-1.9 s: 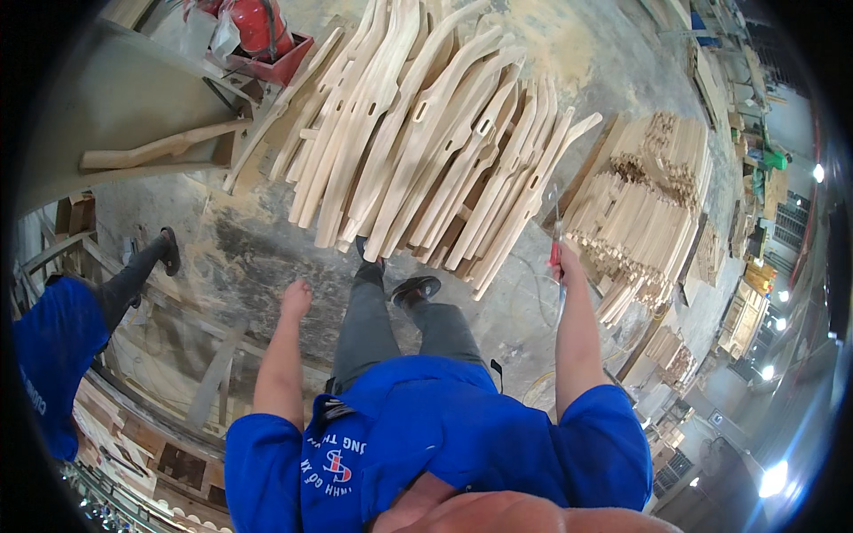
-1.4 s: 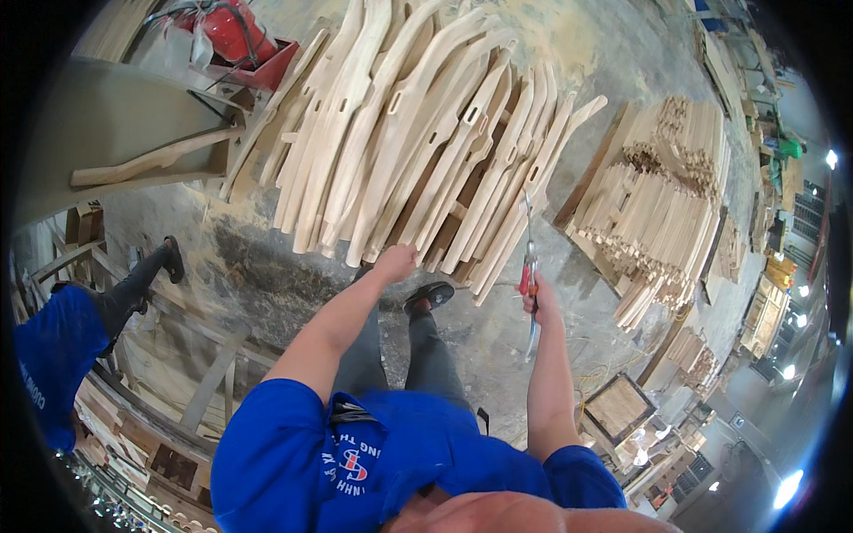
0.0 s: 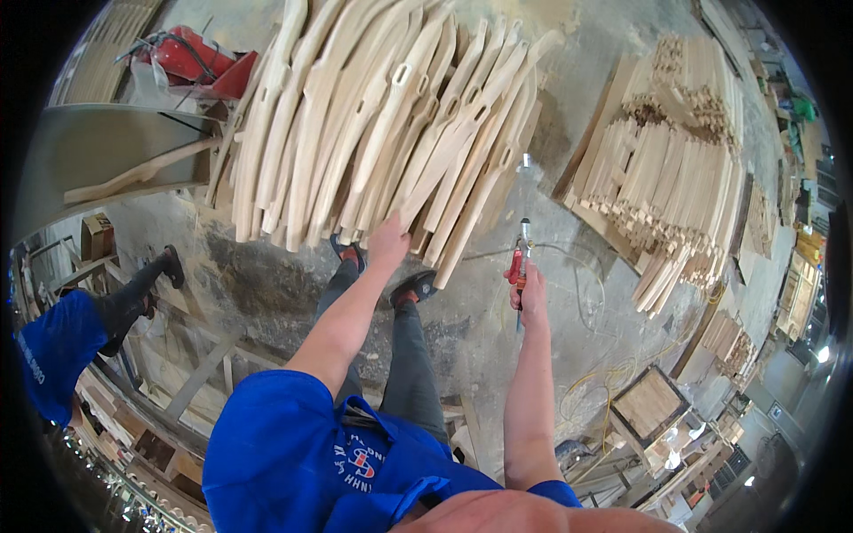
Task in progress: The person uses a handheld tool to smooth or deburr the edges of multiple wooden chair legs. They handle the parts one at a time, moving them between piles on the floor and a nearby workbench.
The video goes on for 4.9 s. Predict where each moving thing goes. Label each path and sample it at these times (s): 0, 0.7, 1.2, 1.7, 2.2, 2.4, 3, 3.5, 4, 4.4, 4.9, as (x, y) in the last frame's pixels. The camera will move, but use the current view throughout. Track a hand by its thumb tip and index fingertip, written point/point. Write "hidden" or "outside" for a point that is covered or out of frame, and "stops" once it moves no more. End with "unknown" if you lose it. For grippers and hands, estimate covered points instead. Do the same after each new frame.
red-handled air tool with long nozzle: (524, 240) (532, 243) (443, 164) (509, 182) (503, 156) (511, 164) (497, 215) (514, 224) (455, 199) (507, 232) (501, 247)
curved slotted wooden chair leg: (462, 127) (381, 89) stops
curved slotted wooden chair leg: hidden hidden hidden hidden hidden (462, 122) (458, 124) (464, 108) (407, 112) (420, 104) (420, 104)
left hand: (406, 235)/(398, 217) (327, 199)/(315, 173) (331, 199)/(321, 179) (372, 217)/(371, 195) (386, 256)/(388, 246) (384, 255)/(382, 248) (442, 230)/(430, 219) (436, 200)/(425, 195) (362, 235)/(349, 228) (424, 257)/(407, 231) (435, 221)/(430, 219)
right hand: (529, 259)/(512, 269) (531, 251)/(505, 262) (455, 175)/(439, 184) (511, 187)/(492, 196) (509, 154)/(502, 174) (514, 165)/(503, 183) (507, 234)/(491, 236) (522, 246)/(504, 250) (468, 212)/(456, 222) (512, 249)/(491, 257) (507, 268)/(491, 272)

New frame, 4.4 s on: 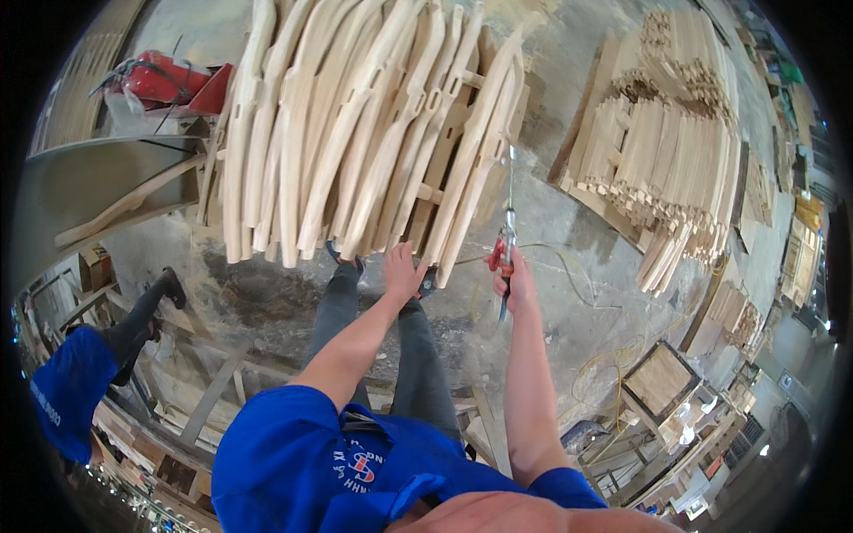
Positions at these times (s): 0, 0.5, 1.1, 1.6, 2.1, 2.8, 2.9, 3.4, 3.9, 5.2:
red-handled air tool with long nozzle: (508, 229) (502, 244) (462, 249) (475, 256) (517, 221) (494, 194) (501, 188) (490, 195) (514, 252) (467, 381)
curved slotted wooden chair leg: (477, 127) (471, 123) (472, 141) (487, 141) (487, 137) (457, 125) (466, 126) (467, 131) (479, 139) (392, 117)
left hand: (426, 259)/(406, 234) (433, 222)/(428, 219) (418, 227)/(437, 250) (425, 253)/(424, 251) (437, 246)/(429, 246) (422, 237)/(421, 243) (428, 240)/(427, 246) (421, 239)/(421, 240) (422, 244)/(417, 245) (328, 239)/(313, 230)
right hand: (514, 246)/(493, 256) (511, 265)/(495, 269) (466, 257)/(450, 260) (477, 265)/(460, 273) (523, 233)/(509, 242) (508, 204)/(490, 213) (514, 205)/(496, 213) (506, 206)/(490, 216) (524, 251)/(513, 263) (491, 410)/(486, 412)

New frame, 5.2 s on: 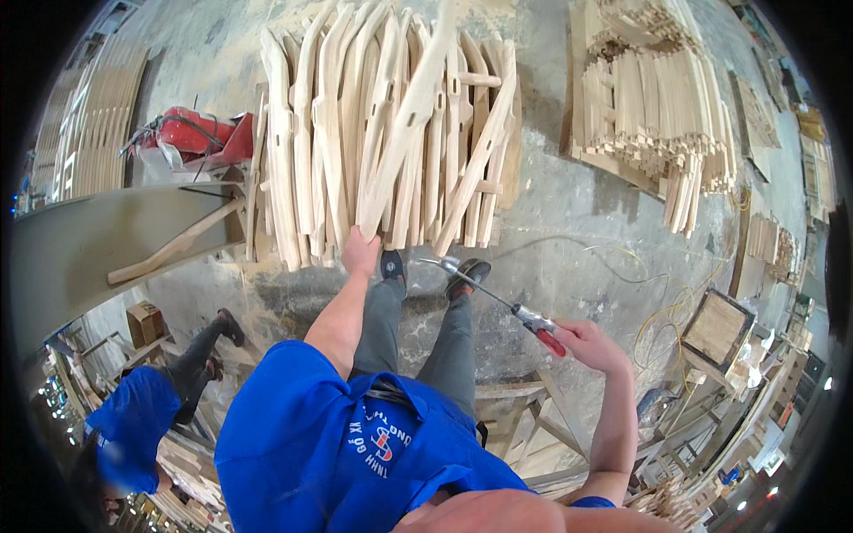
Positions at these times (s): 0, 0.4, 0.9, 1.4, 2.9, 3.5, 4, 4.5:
red-handled air tool with long nozzle: (526, 317) (475, 352) (568, 387) (591, 465) (575, 383) (593, 332) (547, 371) (582, 416)
curved slotted wooden chair leg: (413, 113) (367, 107) (352, 116) (352, 116) hidden hidden hidden hidden
left hand: (378, 234)/(363, 230) (368, 217)/(362, 205) (375, 227)/(375, 216) (461, 303)/(464, 288) (557, 401)/(574, 376) (590, 348)/(586, 332) (512, 432)/(509, 424) unknown
right hand: (554, 338)/(550, 346) (509, 365)/(504, 365) (594, 414)/(586, 401) (602, 489)/(594, 477) (513, 410)/(512, 408) (536, 400)/(573, 399) (532, 381)/(564, 382) (574, 406)/(599, 412)

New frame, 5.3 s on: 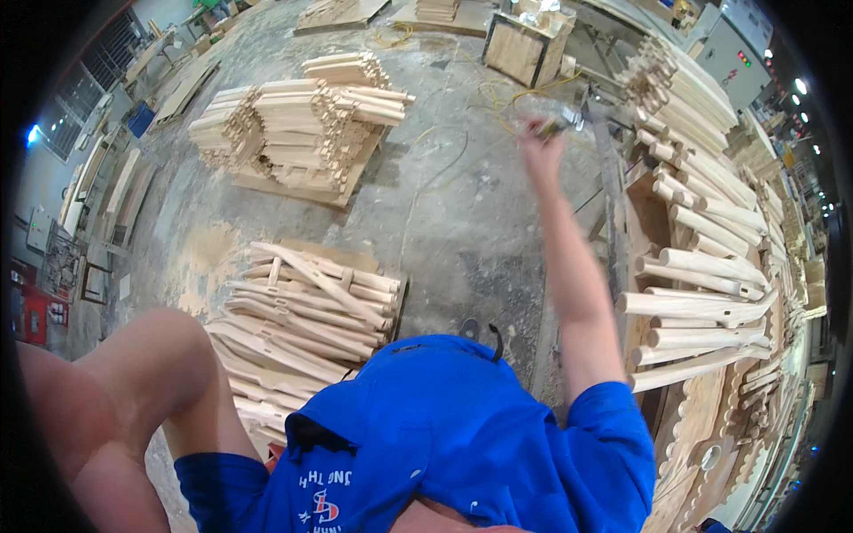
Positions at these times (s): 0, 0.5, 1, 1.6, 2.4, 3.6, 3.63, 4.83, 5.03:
red-handled air tool with long nozzle: (549, 127) hidden hidden (400, 245) (402, 174) hidden hidden hidden hidden
curved slotted wooden chair leg: (324, 281) (324, 281) (324, 281) (324, 281) (306, 264) (298, 274) (298, 274) hidden hidden
left hand: (166, 515)/(157, 484) outside/(140, 513) (147, 521)/(135, 497) (378, 263)/(369, 255) (346, 287)/(351, 296) (343, 320)/(343, 331) (341, 329)/(341, 341) (294, 348)/(309, 350) (293, 351)/(308, 345)

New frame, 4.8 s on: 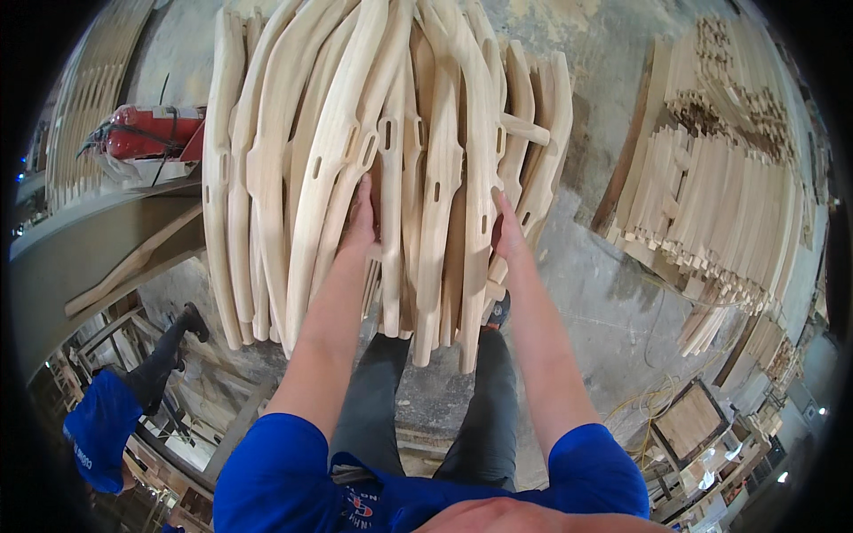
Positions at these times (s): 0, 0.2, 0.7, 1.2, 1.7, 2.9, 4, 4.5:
bundle of wooden chair legs: (437, 193) (428, 195) (458, 232) (493, 253) (462, 230) (465, 232) (510, 239) (616, 439)
left hand: (364, 174)/(369, 183) (361, 166)/(379, 178) (410, 218)/(424, 222) (453, 270)/(465, 263) (414, 231)/(439, 232) (440, 238)/(421, 232) (440, 195)/(465, 195) outside/(681, 508)
right hand: (502, 189)/(485, 187) (503, 174)/(476, 180) (535, 233)/(501, 231) (587, 311)/(542, 258) (522, 256)/(507, 245) (518, 245)/(495, 242) (594, 394)/(564, 313) outside/(564, 531)

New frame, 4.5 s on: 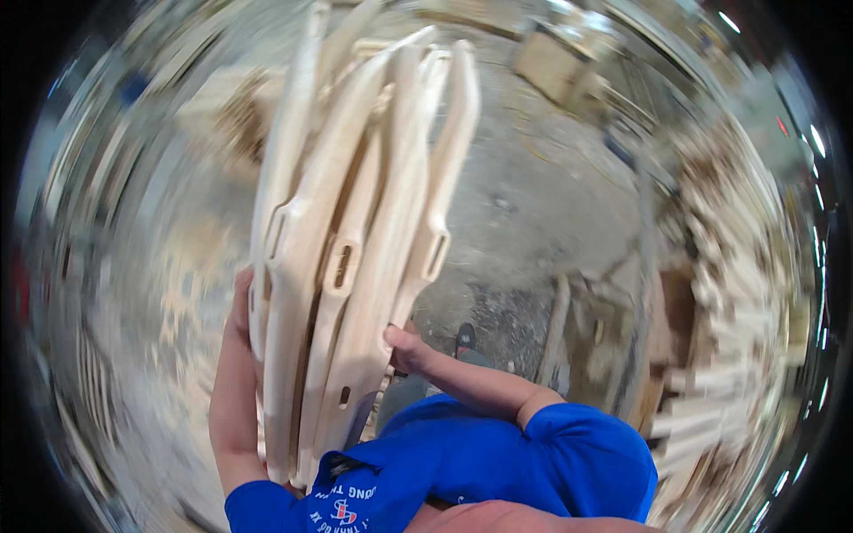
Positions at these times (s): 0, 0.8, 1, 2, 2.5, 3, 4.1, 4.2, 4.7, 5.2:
bundle of wooden chair legs: (346, 266) (695, 341) (714, 359) (702, 383) (704, 380) (704, 380) (704, 380) (704, 380) hidden hidden
curved slotted wooden chair leg: hidden hidden hidden hidden (745, 433) (784, 337) (280, 261) (254, 258) (249, 199) (275, 212)
left hand: (254, 264)/(291, 260) (752, 340)/(739, 358) (766, 360)/(752, 372) (691, 431)/(719, 411) (712, 440)/(734, 417) (663, 348)/(673, 317) (320, 368)/(305, 363) (304, 362)/(289, 359) (306, 239)/(298, 245) (333, 232)/(323, 244)
right hand: (387, 332)/(362, 306) (720, 441)/(714, 405) (738, 441)/(733, 408) (720, 449)/(721, 447) (739, 419)/(731, 413) (747, 355)/(744, 339) (367, 269)/(373, 272) (371, 231)/(376, 241) (367, 95)/(367, 101) (342, 86)/(343, 90)

